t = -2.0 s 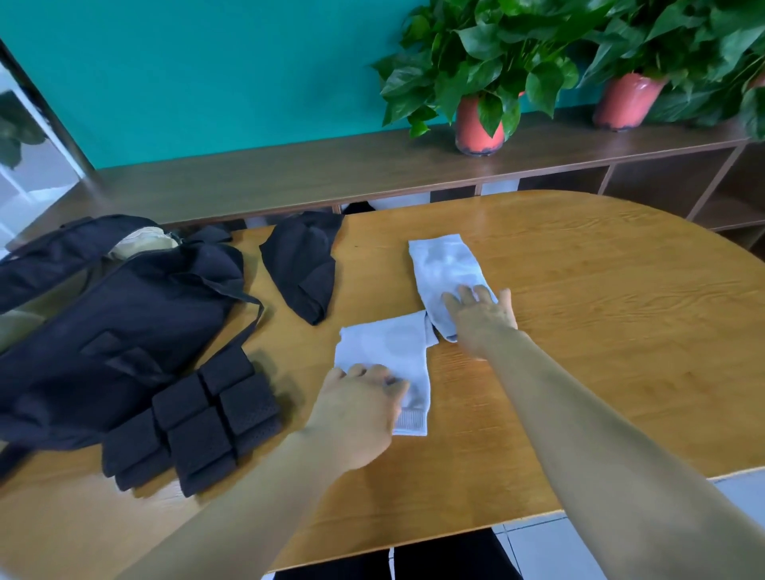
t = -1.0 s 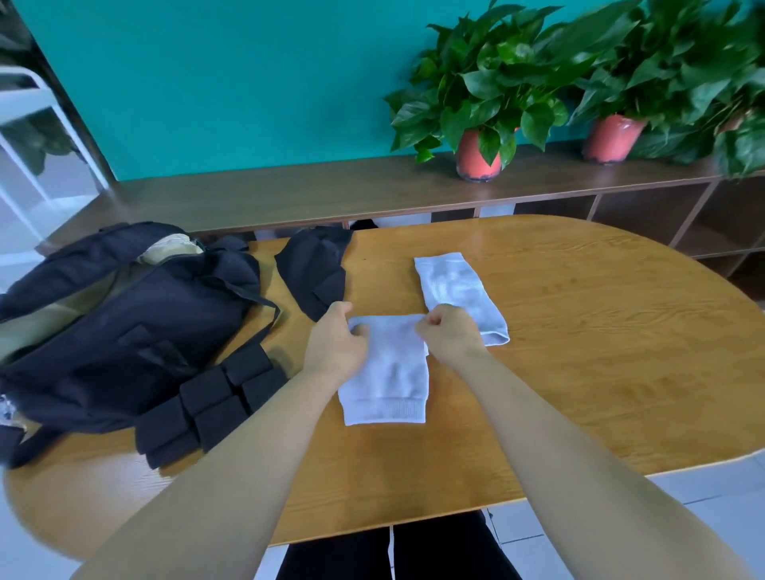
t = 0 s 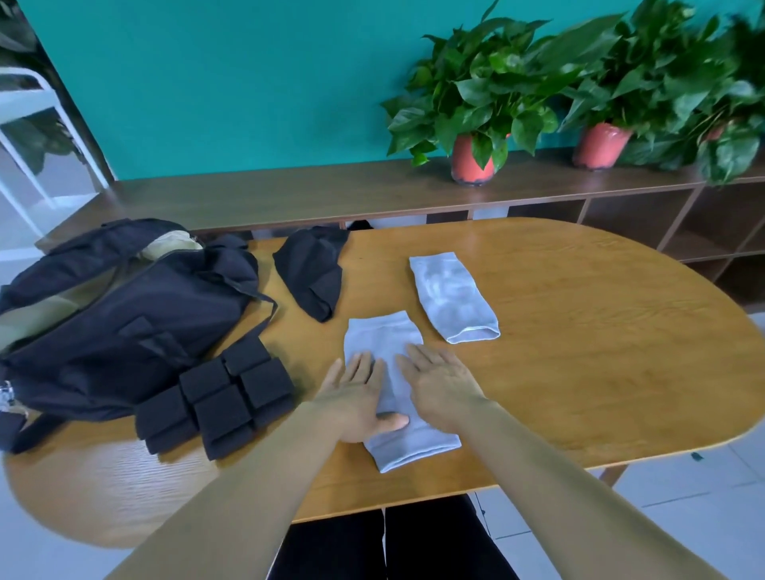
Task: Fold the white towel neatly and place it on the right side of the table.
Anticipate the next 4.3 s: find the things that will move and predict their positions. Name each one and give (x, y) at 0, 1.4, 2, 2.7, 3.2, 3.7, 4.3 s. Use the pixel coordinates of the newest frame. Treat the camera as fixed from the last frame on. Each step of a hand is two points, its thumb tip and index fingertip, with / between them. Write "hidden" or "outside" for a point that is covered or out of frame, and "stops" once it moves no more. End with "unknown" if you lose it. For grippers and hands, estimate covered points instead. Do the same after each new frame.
white towel: (393, 389) (391, 384) (393, 388) (395, 406) (393, 400) stops
left hand: (404, 414)/(381, 353) (430, 443)/(389, 357) (422, 468)/(398, 401) (378, 436)/(343, 457) (368, 416)/(349, 442) (374, 408)/(356, 422) (411, 473)/(388, 441)
right hand: (411, 383)/(396, 344) (401, 399)/(401, 353) (412, 437)/(416, 398) (436, 433)/(452, 450) (435, 405)/(445, 419) (439, 432)/(453, 431) (418, 462)/(422, 421)

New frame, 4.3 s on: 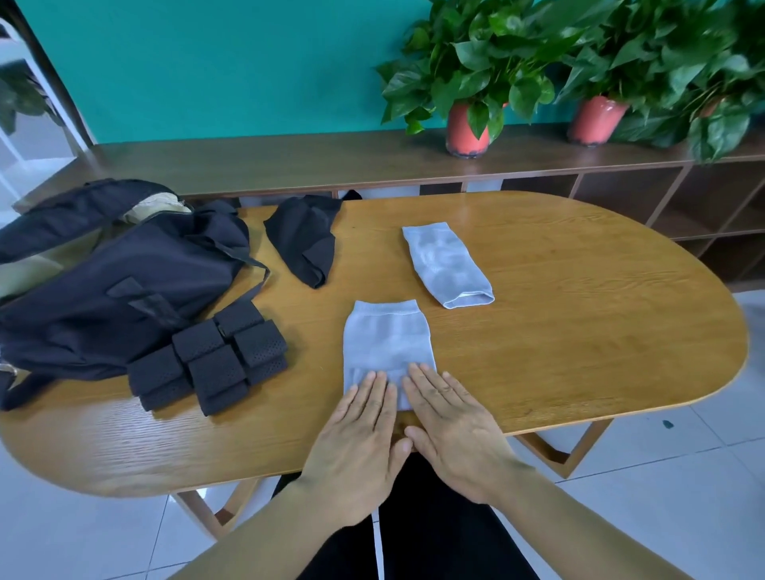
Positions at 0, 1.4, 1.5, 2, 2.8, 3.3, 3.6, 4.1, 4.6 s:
white towel: (388, 355) (398, 352) (402, 353) (387, 361) (386, 389) (379, 374) (379, 373) (379, 372) (379, 399)
left hand: (403, 427)/(381, 399) (394, 381)/(377, 394) (389, 378)/(373, 387) (320, 377)/(356, 345) (376, 470)/(371, 416) (360, 390)/(324, 416) (357, 386)/(346, 369) (390, 438)/(374, 392) (364, 473)/(373, 422)
right hand: (410, 417)/(414, 381) (440, 378)/(439, 373) (435, 389)/(435, 383) (418, 395)/(417, 389) (416, 460)/(409, 417) (420, 382)/(441, 393) (416, 374)/(424, 362) (396, 431)/(400, 383) (431, 466)/(400, 417)

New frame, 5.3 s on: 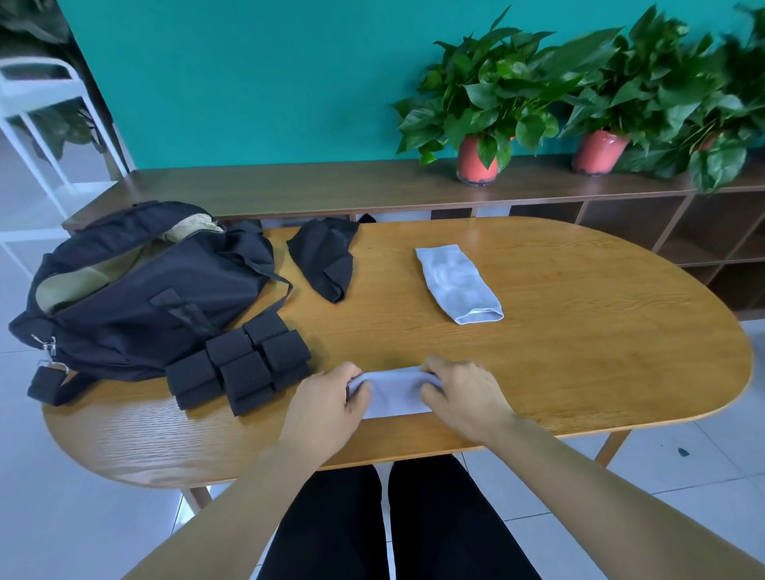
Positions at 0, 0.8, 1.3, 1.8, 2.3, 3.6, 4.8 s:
white towel: (393, 392) (393, 385) (427, 366) (502, 341) (537, 318) (541, 297) (541, 297)
white towel: (458, 285) (458, 285) (458, 285) (458, 285) (439, 282) (422, 379) (413, 367)
left hand: (363, 380)/(358, 389) (378, 397)/(378, 358) (417, 384)/(411, 343) (478, 344)/(477, 315) (444, 321)/(455, 308) (426, 324)/(404, 294) (435, 395)/(398, 342)
right hand: (429, 379)/(426, 377) (414, 374)/(402, 351) (425, 397)/(418, 354) (495, 369)/(494, 346) (520, 331)/(528, 310) (425, 329)/(428, 293) (420, 386)/(430, 342)

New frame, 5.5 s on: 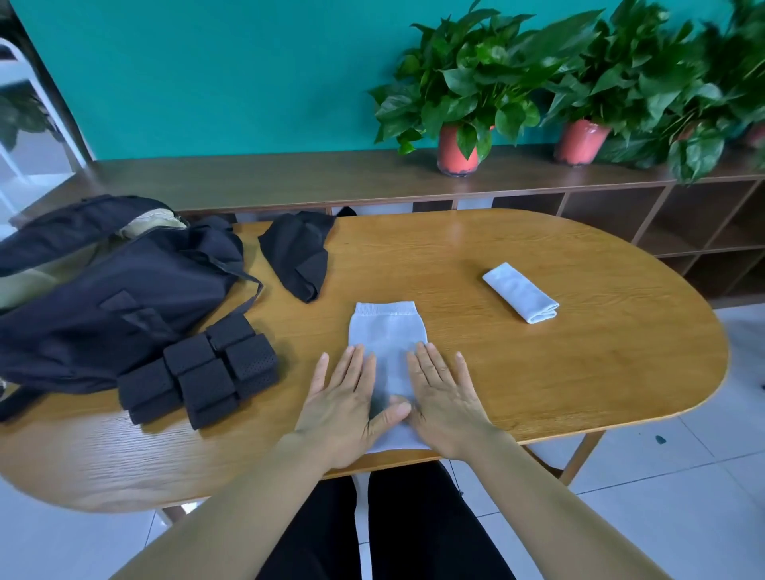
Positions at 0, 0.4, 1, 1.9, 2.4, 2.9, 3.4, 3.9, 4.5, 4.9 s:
white towel: (390, 374) (387, 377) (385, 394) (380, 372) (378, 368) (378, 367) (394, 353) (384, 348) (396, 348) (393, 353)
left hand: (406, 406)/(373, 345) (383, 495)/(388, 430) (372, 463)/(370, 458) (364, 387)/(341, 410) (379, 434)/(392, 398) (383, 454)/(367, 406) (356, 381)/(358, 343) (444, 369)/(409, 340) (395, 360)/(386, 347) (370, 360)/(388, 329)
right hand: (396, 392)/(410, 344) (425, 468)/(407, 420) (438, 465)/(434, 461) (414, 380)/(428, 395) (420, 391)/(424, 394) (396, 440)/(401, 396) (383, 427)/(385, 391) (420, 350)/(414, 334) (421, 384)/(426, 380) (409, 388)/(419, 392)

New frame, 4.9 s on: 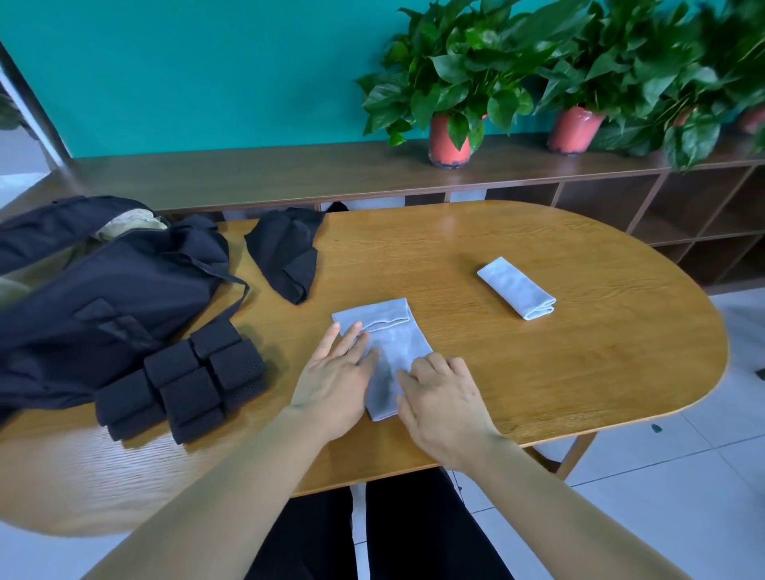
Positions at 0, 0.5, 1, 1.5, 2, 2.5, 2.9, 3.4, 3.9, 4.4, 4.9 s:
white towel: (386, 356) (379, 373) (373, 411) (368, 388) (369, 387) (369, 388) (369, 389) (372, 414) (368, 424) (364, 395) (363, 387)
left hand: (363, 364)/(380, 331) (400, 463)/(378, 383) (366, 479)/(363, 455) (344, 399)/(313, 425) (348, 390)/(321, 413) (351, 413)/(336, 397) (367, 440)/(366, 405) (371, 501)/(363, 432) (336, 476)/(344, 460) (329, 386)/(332, 383) (336, 368)/(335, 352)
right hand: (403, 393)/(414, 396) (408, 423)/(410, 396) (419, 472)/(404, 447) (410, 388)/(407, 369) (409, 416)/(411, 383) (424, 403)/(415, 390) (386, 443)/(392, 401) (407, 473)/(391, 429) (422, 474)/(404, 444) (397, 383)/(392, 378) (417, 406)/(401, 381)

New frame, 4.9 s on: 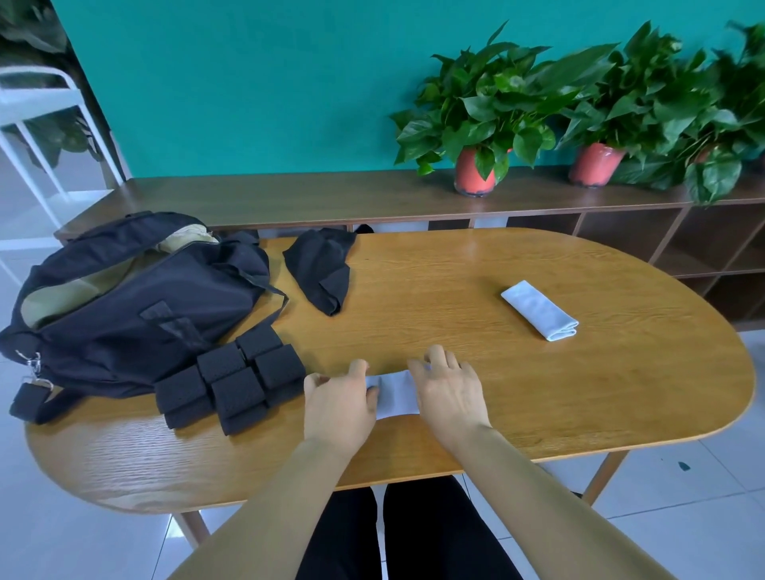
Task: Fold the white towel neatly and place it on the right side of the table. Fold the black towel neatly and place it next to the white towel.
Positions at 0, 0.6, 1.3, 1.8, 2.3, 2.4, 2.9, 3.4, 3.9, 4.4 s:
white towel: (394, 393) (397, 392) (448, 341) (498, 308) (520, 305) (522, 305) (515, 307) stops
black towel: (319, 268) (319, 268) (319, 268) (319, 268) (319, 268) (319, 268) (319, 268) (349, 283) (379, 314) (397, 335)
left hand: (370, 374)/(368, 360) (405, 419)/(389, 372) (434, 359)/(437, 322) (485, 313)/(492, 291) (489, 311)/(501, 290) (474, 309)/(480, 286) (302, 284)/(313, 265) (308, 299)/(315, 277) (382, 327)/(374, 309) (362, 292)/(366, 272)
right hand: (444, 416)/(430, 391) (415, 413)/(413, 389) (451, 361)/(449, 333) (497, 340)/(503, 323) (513, 329)/(514, 327) (503, 326)/(505, 322) (339, 299)/(333, 271) (377, 341)/(377, 328) (429, 317)/(429, 332) (422, 355)/(433, 357)

